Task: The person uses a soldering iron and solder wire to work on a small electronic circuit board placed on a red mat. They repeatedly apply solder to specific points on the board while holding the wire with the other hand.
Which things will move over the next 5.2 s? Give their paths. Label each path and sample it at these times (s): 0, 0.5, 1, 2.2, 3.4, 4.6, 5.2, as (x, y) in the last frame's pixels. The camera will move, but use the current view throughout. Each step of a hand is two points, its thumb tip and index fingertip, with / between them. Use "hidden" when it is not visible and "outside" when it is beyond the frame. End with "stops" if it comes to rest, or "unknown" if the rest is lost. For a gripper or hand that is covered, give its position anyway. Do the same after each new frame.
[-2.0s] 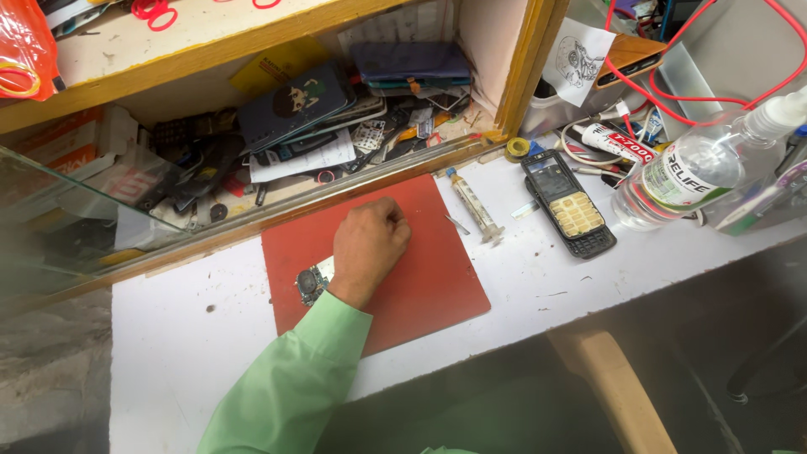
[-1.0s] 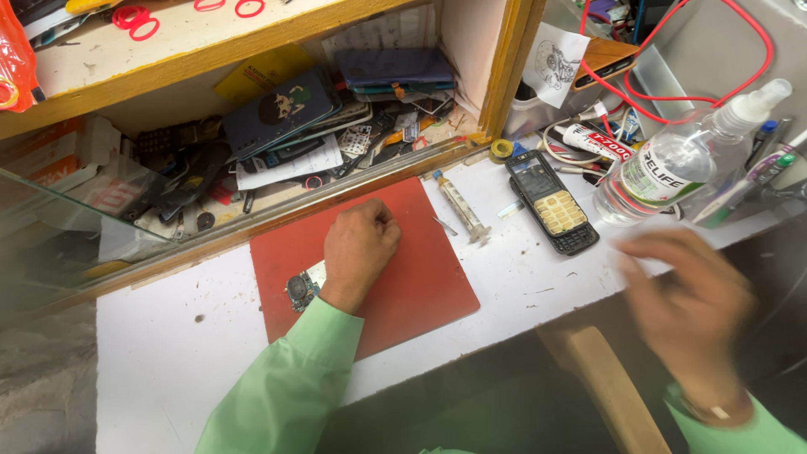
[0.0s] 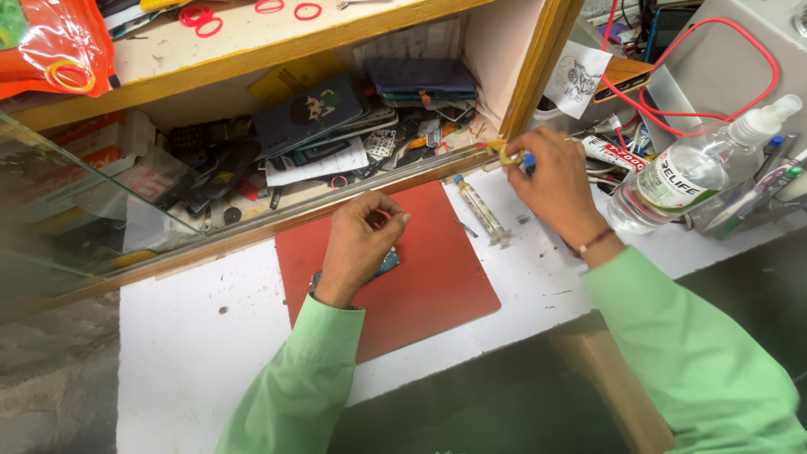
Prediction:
yellow solder wire spool: (509, 155) (460, 214) (441, 204) (436, 203) stops
left hand: (407, 216)/(403, 218) (442, 265)/(438, 263) (407, 236)/(405, 234) (395, 235)/(392, 234) (430, 257)/(423, 253) (400, 217)/(398, 215) (394, 219)/(391, 219)
right hand: (508, 170)/(512, 156) (466, 229)/(455, 206) (453, 212)/(436, 197) (434, 220)/(429, 194) (442, 203)/(433, 187) (436, 211)/(430, 191) (435, 205)/(432, 185)

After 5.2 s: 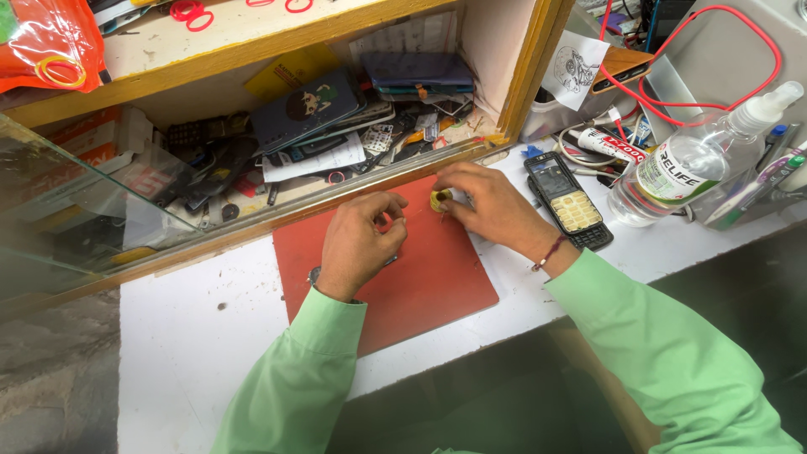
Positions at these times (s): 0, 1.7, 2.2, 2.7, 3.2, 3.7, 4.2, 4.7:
soldering iron: hidden hidden (501, 237) (499, 234) (498, 232) (500, 231) (514, 218) (501, 250)
phone circuit board: (330, 260) (330, 260) (330, 260) (333, 249) (341, 246) stops
left hand: (399, 222)/(396, 221) (363, 303)/(358, 304) (347, 303)/(341, 304) (344, 299)/(338, 299) stops
right hand: (441, 206)/(438, 186) (723, 281)/(723, 278) (501, 237)/(487, 223) (465, 232)/(467, 216) (461, 230)/(463, 214) (462, 229)/(462, 214) (497, 216)/(489, 212) (477, 255)/(473, 243)

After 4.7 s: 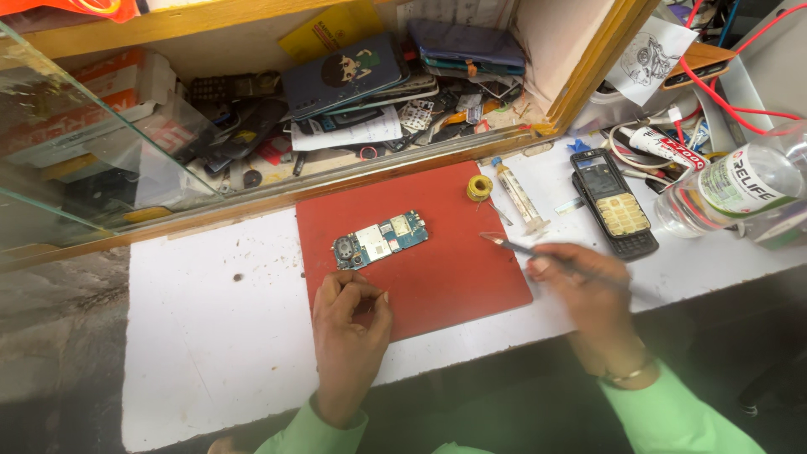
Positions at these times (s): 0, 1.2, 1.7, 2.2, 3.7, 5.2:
soldering iron: (567, 265) outside hidden hidden (560, 236) (564, 284)
left hand: (384, 296)/(379, 298) (395, 283)/(384, 286) (419, 286)/(410, 281) (425, 289)/(419, 288) (387, 296)/(385, 298) (423, 253)/(418, 254)
right hand: (538, 268)/(534, 253) outside outside outside (518, 224)/(520, 211) (544, 276)/(543, 265)

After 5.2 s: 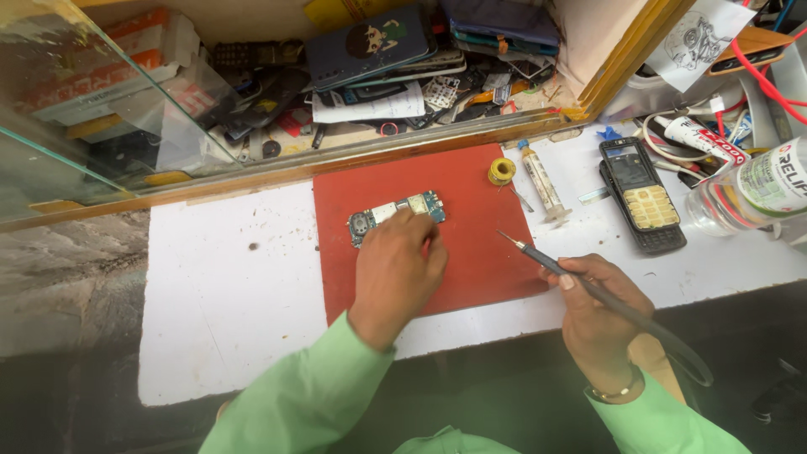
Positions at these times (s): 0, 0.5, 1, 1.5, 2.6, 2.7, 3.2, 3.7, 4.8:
soldering iron: (584, 285) (602, 286) (599, 283) (584, 302) (532, 308) stops
left hand: (435, 242)/(429, 243) (465, 188)/(462, 188) (468, 185)/(465, 186) (438, 269)/(431, 271) (430, 276)/(427, 276) stops
right hand: (562, 275)/(562, 263) (577, 272)/(579, 257) (575, 272)/(577, 257) (555, 288)/(554, 275) (503, 294)/(509, 279) stops

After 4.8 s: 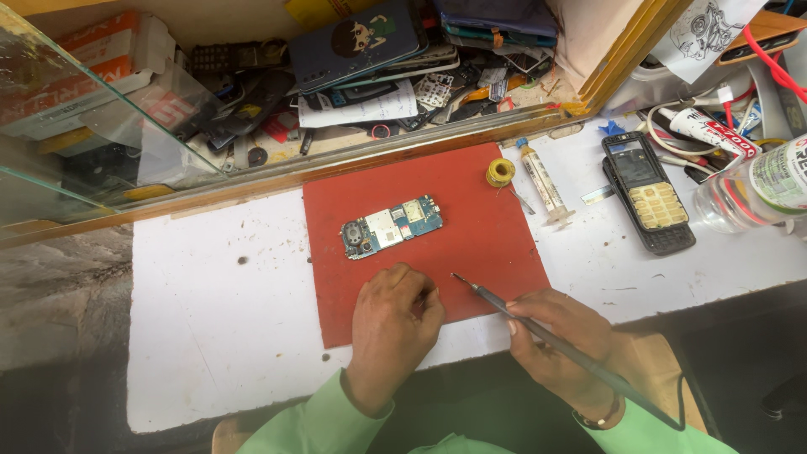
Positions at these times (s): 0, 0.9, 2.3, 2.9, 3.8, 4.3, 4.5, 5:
soldering iron: (542, 333) (515, 324) (568, 303) (554, 326) (533, 332) (535, 326) (543, 322) (546, 321)
left hand: (431, 296)/(429, 296) (440, 355)/(435, 356) (429, 295)/(418, 301) (429, 299)/(418, 308) (426, 302)/(415, 307) (425, 305)/(413, 309) (425, 305)/(415, 311) (426, 301)/(419, 304)
right hand: (511, 317)/(517, 303) (477, 365)/(486, 317) (558, 301)/(548, 271) (529, 317)/(522, 290) (493, 310)/(494, 291) (500, 312)/(501, 291) (506, 307)/(507, 288) (512, 305)/(513, 286)

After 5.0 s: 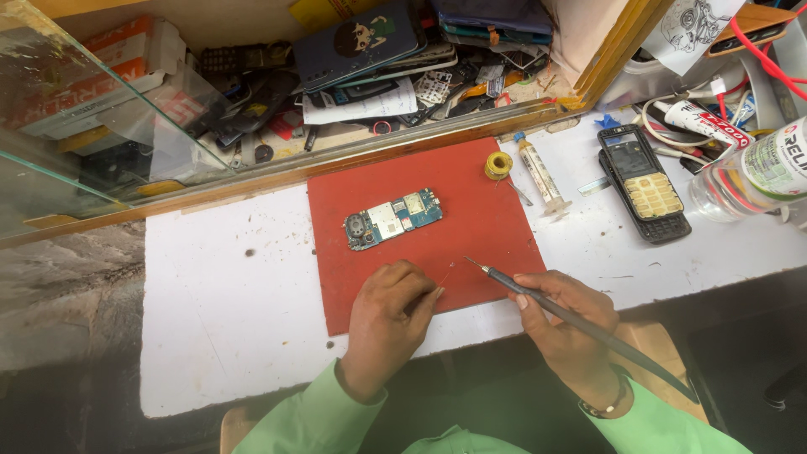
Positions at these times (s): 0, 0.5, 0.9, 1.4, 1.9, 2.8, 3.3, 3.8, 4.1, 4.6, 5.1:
soldering iron: (555, 309) (540, 321) stops
right hand: (522, 294)/(521, 276) (509, 307)/(509, 288) stops

